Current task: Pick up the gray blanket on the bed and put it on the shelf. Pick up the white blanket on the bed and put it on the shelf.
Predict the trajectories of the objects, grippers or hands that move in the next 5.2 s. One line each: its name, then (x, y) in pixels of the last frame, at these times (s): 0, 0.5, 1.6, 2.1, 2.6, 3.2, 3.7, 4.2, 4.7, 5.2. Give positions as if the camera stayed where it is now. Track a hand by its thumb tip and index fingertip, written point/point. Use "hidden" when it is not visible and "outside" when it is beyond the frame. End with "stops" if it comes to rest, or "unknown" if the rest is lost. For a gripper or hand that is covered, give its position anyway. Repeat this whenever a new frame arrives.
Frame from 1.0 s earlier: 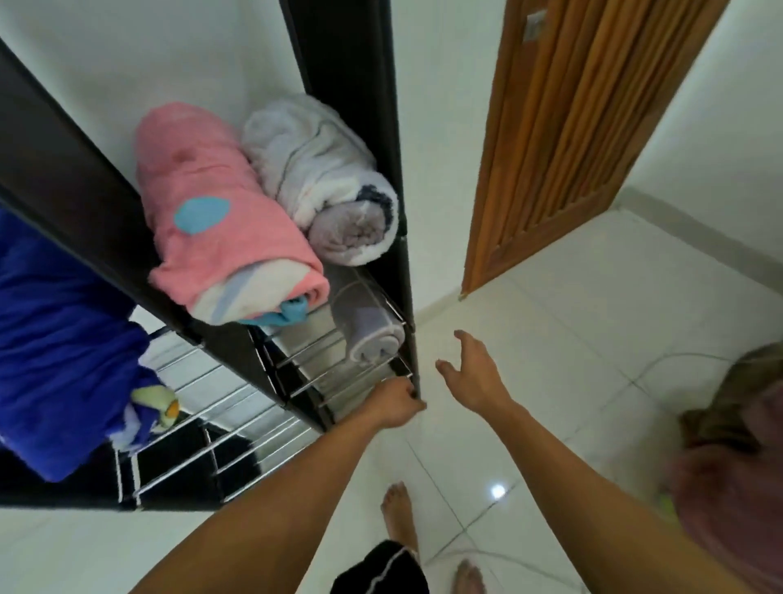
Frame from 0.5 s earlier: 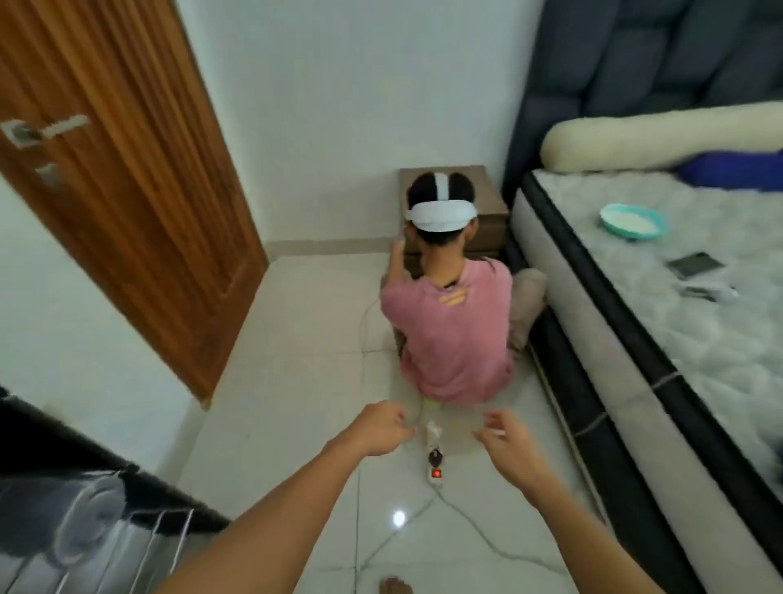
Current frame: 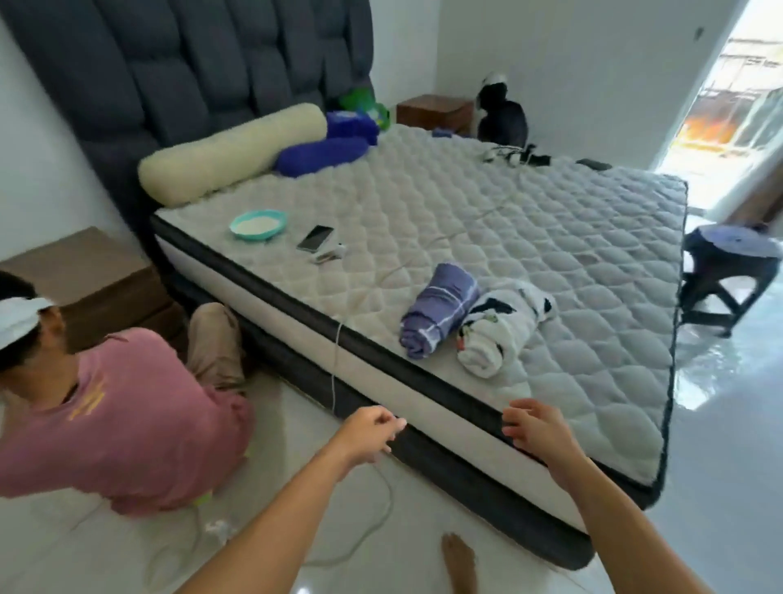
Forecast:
rolled white blanket with black patches: (503, 326) (503, 326) (462, 277) (254, 468) outside hidden hidden hidden hidden hidden
left hand: (402, 421)/(397, 434) (480, 336)/(456, 343) (447, 307)/(431, 320) (296, 555)/(248, 567) outside unknown
right hand: (504, 413)/(503, 411) (530, 332)/(533, 351) (471, 286)/(470, 286) (292, 484)/(269, 447) outside unknown

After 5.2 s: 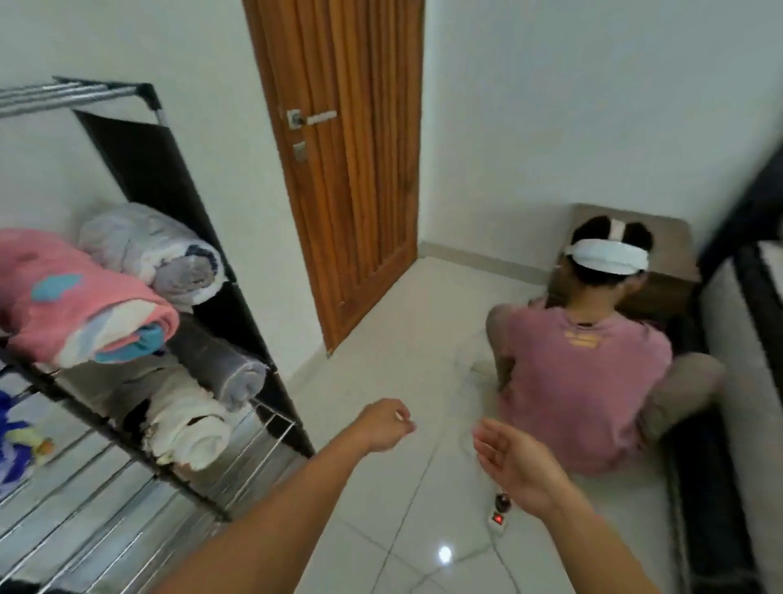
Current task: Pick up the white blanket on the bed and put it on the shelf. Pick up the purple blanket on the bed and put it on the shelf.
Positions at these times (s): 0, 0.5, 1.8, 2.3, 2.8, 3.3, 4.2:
rolled purple blanket with white stripes: outside outside outside outside outside outside (10, 533)
left hand: (414, 421)/(408, 421) outside outside outside outside outside (58, 535)/(39, 524)
right hand: (484, 428)/(475, 422) outside outside outside (620, 566)/(603, 520) outside/(191, 535) (30, 493)/(56, 470)

